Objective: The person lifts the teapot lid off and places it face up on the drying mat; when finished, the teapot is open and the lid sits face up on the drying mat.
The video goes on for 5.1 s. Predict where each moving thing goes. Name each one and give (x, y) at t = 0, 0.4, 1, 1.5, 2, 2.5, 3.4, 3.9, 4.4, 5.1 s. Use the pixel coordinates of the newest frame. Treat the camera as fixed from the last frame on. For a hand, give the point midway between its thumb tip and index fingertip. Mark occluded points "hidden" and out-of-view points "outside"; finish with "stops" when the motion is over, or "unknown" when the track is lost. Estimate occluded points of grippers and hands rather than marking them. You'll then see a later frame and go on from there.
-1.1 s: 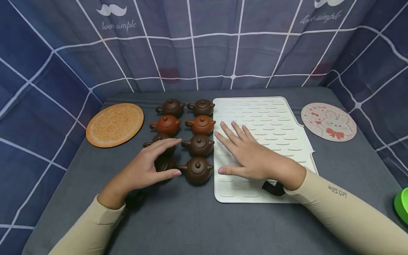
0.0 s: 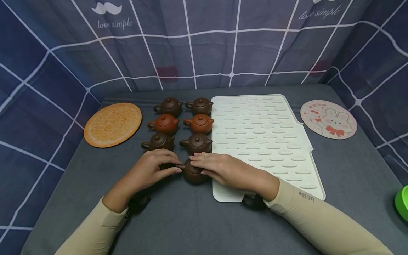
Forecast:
dark brown teapot lid: (195, 166) (195, 166) (194, 167) (194, 169) (193, 169) (194, 167) (206, 144) (243, 129) (287, 145) (296, 171)
right hand: (195, 170) (192, 168) (192, 168) (192, 170) (191, 169) (192, 167) (206, 142) (240, 129) (285, 147) (296, 174)

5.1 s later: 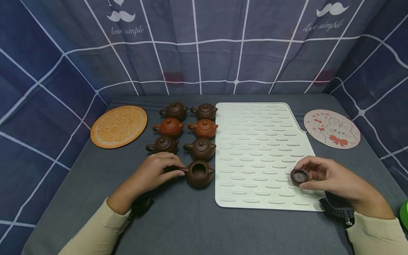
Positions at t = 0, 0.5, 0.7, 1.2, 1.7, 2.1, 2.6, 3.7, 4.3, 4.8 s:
right hand: (300, 180) (297, 182) (298, 182) (302, 178) (303, 168) (283, 158) (224, 151) (197, 143) (197, 142) (202, 140)

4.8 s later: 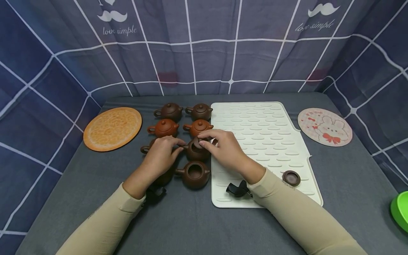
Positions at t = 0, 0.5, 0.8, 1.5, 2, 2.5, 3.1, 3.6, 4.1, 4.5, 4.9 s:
dark brown teapot lid: (200, 143) (215, 136) (231, 137) (289, 142) (283, 152) (282, 154) stops
right hand: (197, 140) (213, 132) (230, 132) (285, 144) (282, 153) (281, 156) (284, 155) (286, 154) (283, 148) (267, 142) (232, 132)

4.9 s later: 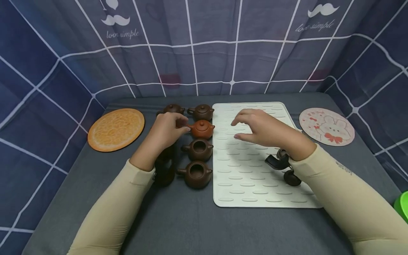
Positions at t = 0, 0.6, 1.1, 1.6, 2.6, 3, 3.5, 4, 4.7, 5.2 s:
red clay teapot lid: (202, 125) (202, 125) (200, 125) (200, 126) (201, 126) (201, 126) (202, 124) (209, 123) (248, 111) (276, 116)
right hand: (233, 132) (201, 125) (198, 125) (198, 125) (198, 125) (198, 125) (200, 122) (208, 121) (249, 104) (271, 115)

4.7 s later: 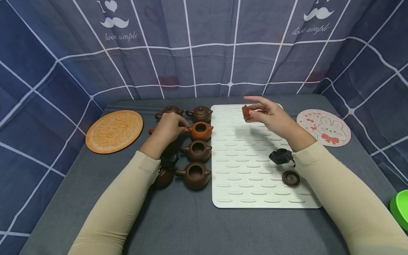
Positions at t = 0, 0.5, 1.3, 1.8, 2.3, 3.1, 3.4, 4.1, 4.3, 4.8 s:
red clay teapot lid: (246, 113) (274, 117) (273, 132) stops
left hand: (186, 129) (186, 129) (186, 129) (187, 129) (187, 129) (188, 107) (187, 103) (187, 108) stops
right hand: (247, 105) (269, 116) (270, 132) (273, 133) (281, 125) (255, 111) (228, 102) (199, 107) stops

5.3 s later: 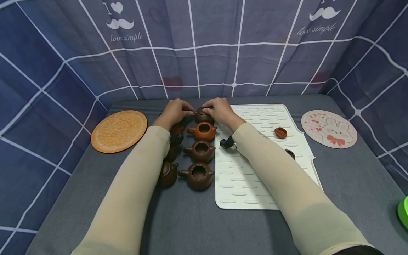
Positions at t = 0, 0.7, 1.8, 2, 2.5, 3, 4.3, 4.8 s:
dark brown teapot lid: (203, 111) (207, 108) (224, 107) (234, 102) (264, 106) (273, 113) stops
right hand: (200, 107) (205, 104) (223, 101) (235, 96) (260, 106) (270, 113) (276, 108) (268, 105)

